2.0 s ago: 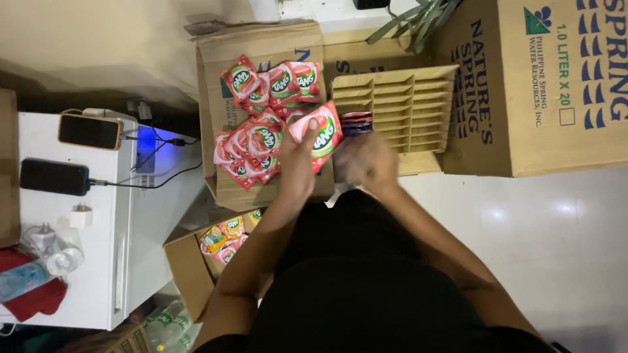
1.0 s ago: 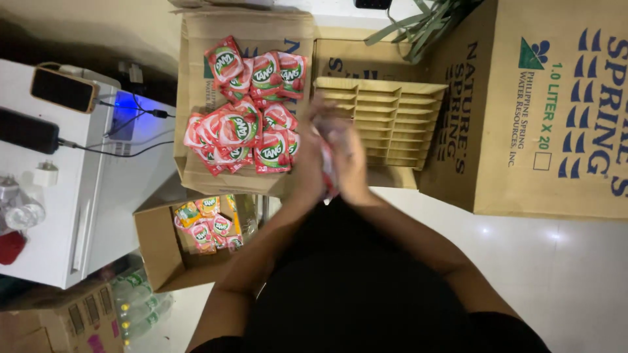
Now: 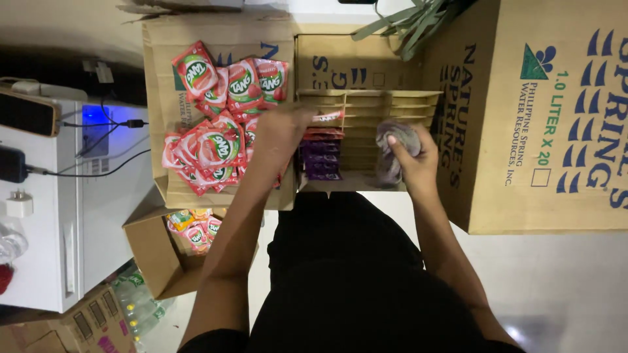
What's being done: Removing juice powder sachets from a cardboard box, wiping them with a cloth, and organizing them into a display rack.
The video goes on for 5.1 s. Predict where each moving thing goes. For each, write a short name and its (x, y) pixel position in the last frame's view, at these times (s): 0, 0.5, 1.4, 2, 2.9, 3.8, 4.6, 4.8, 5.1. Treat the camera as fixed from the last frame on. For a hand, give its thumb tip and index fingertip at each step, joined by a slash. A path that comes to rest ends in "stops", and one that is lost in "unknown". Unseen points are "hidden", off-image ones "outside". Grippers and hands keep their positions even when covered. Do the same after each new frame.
gray cloth: (394, 149) (354, 144) (226, 149) (331, 145) (292, 169) (307, 161) (348, 124) (353, 120) (356, 113)
red Tang sachet: (325, 118) (315, 108) (315, 108) (315, 108) (315, 108) (315, 108) hidden hidden hidden
red Tang sachet: hidden hidden (210, 159) (272, 207) (281, 204) (291, 164) (327, 90) (335, 96) (326, 98)
left hand: (309, 117)/(313, 113) (275, 125)/(274, 110) (231, 155)/(246, 144) (286, 239)/(280, 167) (252, 155)/(261, 121) (257, 120)/(260, 108) (311, 89)/(322, 79) (326, 99)/(325, 96) (333, 97)/(331, 92)
right hand: (390, 139)/(396, 133) (355, 136)/(358, 125) (230, 161)/(238, 139) (291, 159)/(319, 145) (290, 170)/(294, 142) (296, 186)/(306, 136) (339, 126)/(344, 104) (344, 126)/(348, 107) (350, 116)/(356, 100)

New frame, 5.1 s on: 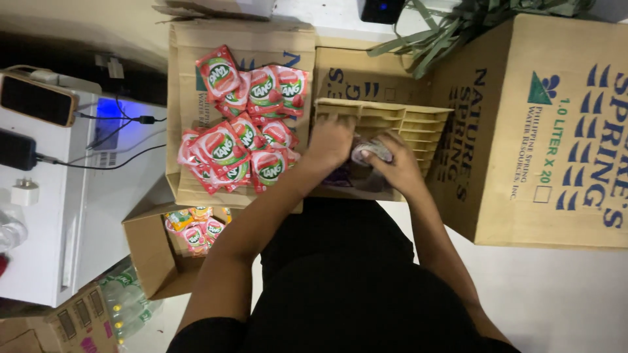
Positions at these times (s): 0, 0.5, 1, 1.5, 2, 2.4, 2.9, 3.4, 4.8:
gray cloth: (371, 154) (338, 149) (249, 160) (258, 143) (313, 177) (373, 170) (364, 175) (374, 165) (397, 162)
red Tang sachet: (343, 138) (327, 139) (310, 141) hidden hidden hidden hidden hidden hidden
red Tang sachet: (222, 147) (246, 139) (245, 148) (270, 152) (311, 179) (337, 170) (345, 191) (361, 191) (349, 109)
left hand: (348, 134)/(346, 129) (248, 143)/(244, 128) (211, 166)/(199, 160) (223, 188)/(240, 147) (273, 196)/(301, 167) (324, 196)/(324, 176) (334, 174)/(363, 153) (348, 181)/(365, 154) (345, 118)/(350, 104)
right hand: (365, 157)/(371, 141) (347, 139)/(350, 129) (255, 152)/(257, 140) (250, 162)/(259, 143) (301, 181)/(327, 172) (372, 169)/(387, 160) (356, 189)/(374, 161) (367, 181)/(380, 156) (395, 157)/(397, 143)

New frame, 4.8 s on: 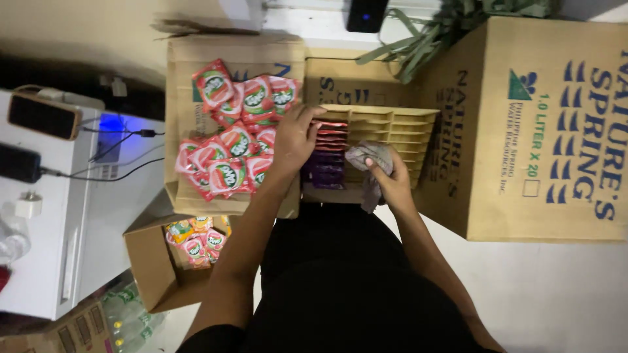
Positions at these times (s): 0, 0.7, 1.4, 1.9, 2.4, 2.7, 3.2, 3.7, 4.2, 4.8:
gray cloth: (370, 165) (249, 171) (263, 170) (350, 201) (447, 281) (491, 286) (433, 224) (389, 170) (354, 196) (364, 151)
red Tang sachet: (227, 176) (231, 174) (268, 176) (335, 188) (458, 255) (425, 261) (402, 236) (380, 213) (327, 166) (337, 113)
left hand: (317, 126)/(320, 113) (206, 174)/(195, 161) (238, 201)/(254, 166) (331, 241)/(348, 187) (440, 342)/(470, 276) (441, 281)/(447, 273) (434, 238)/(449, 198) (392, 195)/(382, 142) (332, 161)/(322, 138) (320, 108)/(324, 102)
right hand: (367, 161)/(369, 147) (248, 169)/(251, 157) (257, 180)/(276, 168) (350, 211)/(375, 198) (439, 294)/(464, 279) (523, 303)/(526, 277) (437, 232)/(440, 209) (393, 167)/(380, 149) (344, 181)/(347, 148) (351, 148)/(359, 130)

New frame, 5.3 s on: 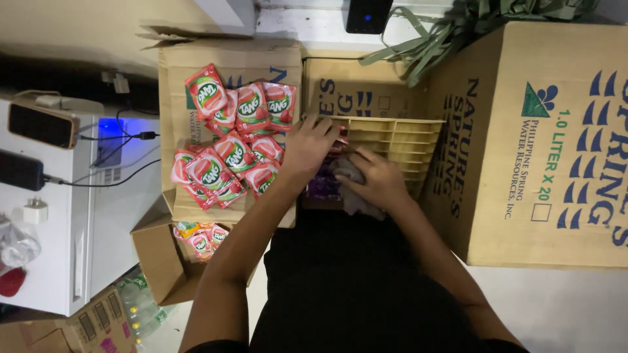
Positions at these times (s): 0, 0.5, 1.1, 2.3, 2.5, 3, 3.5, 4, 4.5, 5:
gray cloth: (353, 184) (346, 175) (282, 175) (215, 212) (225, 207) (220, 240) (283, 226) (329, 209) (369, 170) (355, 165)
red Tang sachet: (339, 135) (336, 133) (328, 124) (328, 124) (328, 124) (328, 124) (328, 124) (328, 124) hidden hidden
red Tang sachet: (208, 171) (208, 171) (228, 165) (249, 191) (238, 173) (235, 197) (287, 196) (315, 172) (317, 140) (339, 124)
left hand: (331, 140)/(336, 128) (329, 136)/(333, 127) (203, 171)/(180, 158) (207, 203)/(227, 188) (196, 200)/(209, 185) (191, 197)/(195, 175) (239, 192)/(266, 168) (266, 150)/(284, 138) (311, 166)/(299, 158) (326, 128)/(332, 117)
right hand: (339, 180)/(348, 156) (336, 176)/(349, 153) (283, 163)/(297, 145) (214, 211)/(219, 197) (227, 202)/(229, 188) (216, 243)/(219, 219) (281, 221)/(287, 200) (325, 232)/(330, 189) (366, 167)/(363, 155) (351, 176)/(351, 156)

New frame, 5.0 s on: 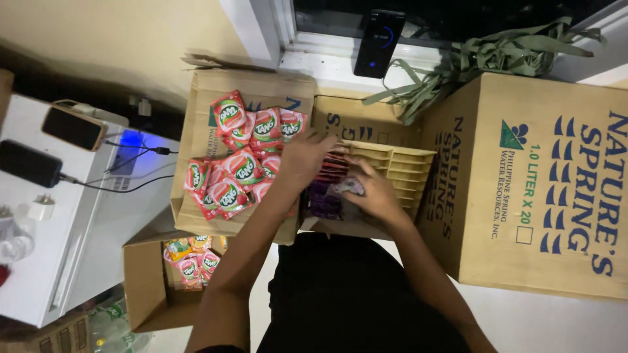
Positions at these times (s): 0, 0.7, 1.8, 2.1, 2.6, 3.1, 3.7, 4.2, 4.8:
gray cloth: (348, 186) (317, 177) (262, 187) (263, 215) (348, 219) (400, 224) (352, 229) (335, 213) (355, 169)
red Tang sachet: hidden (225, 164) (192, 227) (228, 225) (316, 236) (368, 236) (338, 234) (312, 199) (316, 128)
left hand: (324, 148)/(330, 138) (235, 162)/(217, 146) (198, 251)/(220, 186) (246, 253)/(254, 196) (321, 247)/(332, 200) (374, 211)/(377, 187) (322, 213)/(327, 168) (307, 179)/(301, 167) (301, 134)/(302, 123)
right hand: (344, 196)/(345, 178) (320, 175)/(320, 161) (242, 194)/(259, 183) (261, 213)/(273, 199) (340, 220)/(354, 209) (404, 237)/(407, 209) (353, 230)/(347, 213) (319, 229)/(330, 199) (350, 176)/(350, 165)

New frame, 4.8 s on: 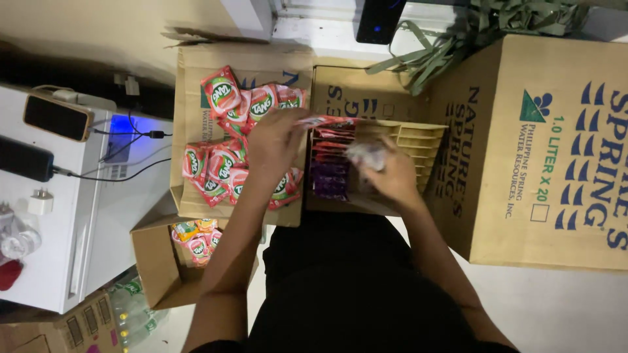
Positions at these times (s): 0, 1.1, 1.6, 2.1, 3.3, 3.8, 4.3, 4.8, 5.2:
gray cloth: (366, 157) (347, 159) (346, 159) (345, 161) (248, 174) (260, 209) (312, 200) (388, 200) (391, 205)
red Tang sachet: (324, 122) (350, 122) (346, 124) (341, 120) (331, 112) stops
red Tang sachet: (238, 186) (238, 186) (238, 186) (238, 186) (232, 162) (261, 160) (306, 162) (350, 175) (363, 194)
left hand: (307, 126)/(309, 115) (344, 109)/(350, 94) (330, 106)/(333, 98) (333, 116)/(335, 106) (217, 167)/(224, 150) (237, 223)/(249, 162) (294, 186)/(307, 161) (344, 174)/(334, 144) (358, 174)/(389, 145)
right hand: (361, 165)/(361, 153) (340, 168)/(347, 144) (340, 169)/(346, 144) (340, 173)/(348, 145) (236, 186)/(242, 162) (246, 199)/(255, 186) (306, 197)/(314, 183) (365, 210)/(381, 185) (374, 207)/(380, 195)

